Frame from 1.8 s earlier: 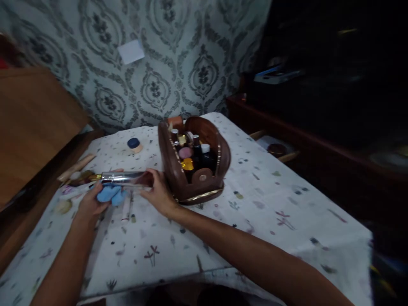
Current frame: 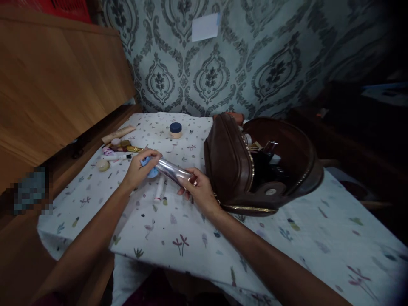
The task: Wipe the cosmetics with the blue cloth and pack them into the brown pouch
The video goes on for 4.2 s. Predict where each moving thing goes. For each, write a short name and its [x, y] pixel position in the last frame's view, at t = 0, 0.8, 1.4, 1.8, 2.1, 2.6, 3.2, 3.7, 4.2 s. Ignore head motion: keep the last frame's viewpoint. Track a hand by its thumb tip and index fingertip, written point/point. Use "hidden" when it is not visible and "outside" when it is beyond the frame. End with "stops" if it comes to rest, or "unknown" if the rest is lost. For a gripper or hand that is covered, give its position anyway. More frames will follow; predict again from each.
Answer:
blue cloth: [150, 167] [158, 169] [157, 175] [159, 173] [164, 174] [155, 174] [169, 177] [147, 163] [149, 152]
metallic rose-gold tube: [175, 173] [171, 163] [168, 182] [166, 190] [160, 192] [164, 182] [179, 175] [168, 174] [169, 168]
left hand: [160, 156]/[162, 158] [166, 156]/[167, 156] [170, 173]/[173, 172] [171, 170]/[174, 169] [176, 174]/[180, 171] [168, 169]/[167, 172] [177, 179]/[180, 168] [157, 158]/[159, 156] [151, 150]/[152, 146]
right hand: [176, 176]/[181, 173] [175, 178]/[175, 183] [183, 171]/[181, 168] [181, 171]/[183, 176] [176, 176]/[177, 176] [181, 174]/[182, 170] [181, 172]/[188, 171] [181, 171]/[184, 177] [180, 171]/[181, 176]

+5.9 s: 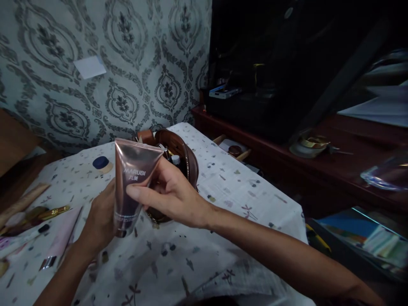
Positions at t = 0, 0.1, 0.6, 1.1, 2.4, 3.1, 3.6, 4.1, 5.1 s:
blue cloth: hidden [117, 209] [121, 199] [122, 201] [124, 200] [128, 198] [84, 213] [57, 235] [74, 236]
metallic rose-gold tube: [133, 183] [138, 181] [154, 160] [138, 152] [143, 153] [141, 150] [143, 152] [146, 155] [146, 155]
pink tube with silver cap: [61, 236] [61, 236] [61, 236] [61, 236] [61, 236] [61, 236] [61, 236] [65, 224] [91, 233]
left hand: [129, 200]/[138, 187] [129, 200]/[138, 184] [125, 194]/[133, 179] [124, 195]/[131, 179] [126, 197]/[131, 177] [126, 199]/[137, 174] [79, 217]/[92, 197] [66, 234]/[59, 222] [81, 229]/[86, 224]
right hand: [126, 192]/[124, 162] [132, 188]/[131, 164] [162, 144]/[162, 152] [142, 145]/[138, 143] [149, 147]/[142, 146] [149, 147]/[141, 147] [134, 147]/[131, 143] [82, 279]/[80, 262] [87, 254]/[93, 229]

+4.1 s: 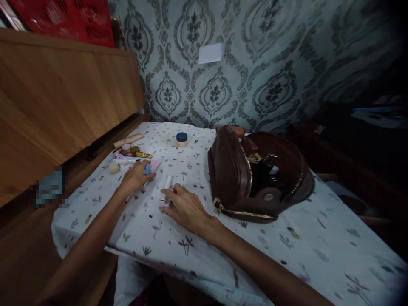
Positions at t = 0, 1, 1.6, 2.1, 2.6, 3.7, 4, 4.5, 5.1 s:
blue cloth: [148, 170] [162, 178] [155, 168] [152, 166] [149, 163] [164, 175] [166, 174] [155, 170] [168, 181]
pink tube with silver cap: [153, 167] [168, 183] [162, 179] [161, 177] [156, 173] [174, 174] [173, 173] [170, 179] [171, 170]
left hand: [154, 173]/[150, 163] [170, 177]/[168, 175] [164, 168]/[161, 165] unknown
right hand: [164, 208]/[162, 197] [163, 194]/[169, 181] [172, 196]/[172, 184] [174, 194]/[169, 186] [169, 191]/[170, 178] [169, 184]/[168, 176] [171, 189]/[174, 171] [172, 195]/[171, 173] [173, 189]/[177, 174]

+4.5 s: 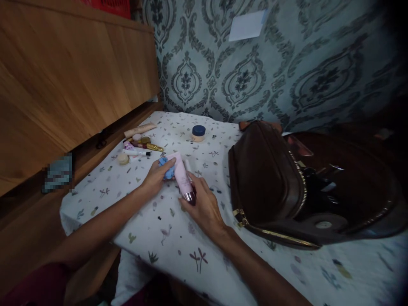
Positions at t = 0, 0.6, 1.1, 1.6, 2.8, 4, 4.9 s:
blue cloth: [167, 167] [181, 181] [170, 175] [170, 176] [176, 185] [170, 189] [160, 170]
pink tube with silver cap: [182, 178] [185, 168] [178, 168] [176, 167] [186, 162] [200, 171] [189, 174]
left hand: [179, 158]/[174, 163] [194, 180]/[189, 169] [180, 165]/[179, 166] [181, 166]/[178, 166] [191, 178]/[195, 170] [183, 185]/[194, 184] [169, 158]/[166, 165]
right hand: [183, 197]/[184, 172] [186, 191]/[192, 174] [187, 184]/[184, 182] [179, 193]/[188, 190] [190, 180]/[192, 169] [197, 170]/[204, 164] [194, 175]/[196, 180]

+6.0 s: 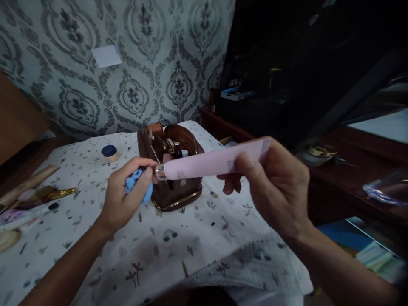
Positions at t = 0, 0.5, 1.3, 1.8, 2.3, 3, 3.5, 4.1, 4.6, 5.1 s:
blue cloth: [138, 184] [141, 196] [144, 194] [146, 195] [146, 195] [147, 195] [145, 194] [146, 195] [148, 193] [120, 205]
pink tube with silver cap: [212, 162] [185, 150] [171, 159] [165, 162] [162, 161] [161, 157] [159, 154] [158, 150] stops
left hand: [151, 169]/[157, 169] [148, 186]/[164, 169] [151, 187]/[163, 167] [152, 189]/[161, 167] [154, 188]/[162, 168] [153, 191]/[160, 166] [154, 189]/[161, 166] [155, 190]/[163, 166] [154, 190]/[160, 164] [126, 199]/[131, 183]
right hand: [236, 151]/[232, 165] [189, 144]/[194, 154] [160, 151]/[152, 146] [159, 152]/[154, 144] [157, 142]/[151, 146] [162, 141]/[157, 144] [156, 146]/[154, 146] [183, 183]/[180, 189] [190, 192]/[179, 192] [182, 190]/[164, 178]

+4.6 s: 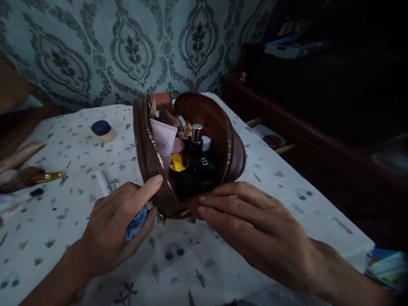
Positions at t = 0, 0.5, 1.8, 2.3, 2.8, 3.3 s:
blue cloth: [138, 222] [104, 213] hidden [61, 197] outside hidden
slim white tube with black cap: [19, 201] [19, 201] [23, 193] [64, 194] [50, 190] [50, 190]
left hand: [152, 203]/[162, 172] [113, 204]/[120, 182] [23, 201]/[27, 189] [63, 197]/[75, 184] outside unknown
right hand: [213, 218]/[194, 217] [198, 209]/[169, 205] [108, 253]/[100, 263] [113, 254]/[110, 258] [120, 249]/[118, 256] [118, 248]/[111, 259]

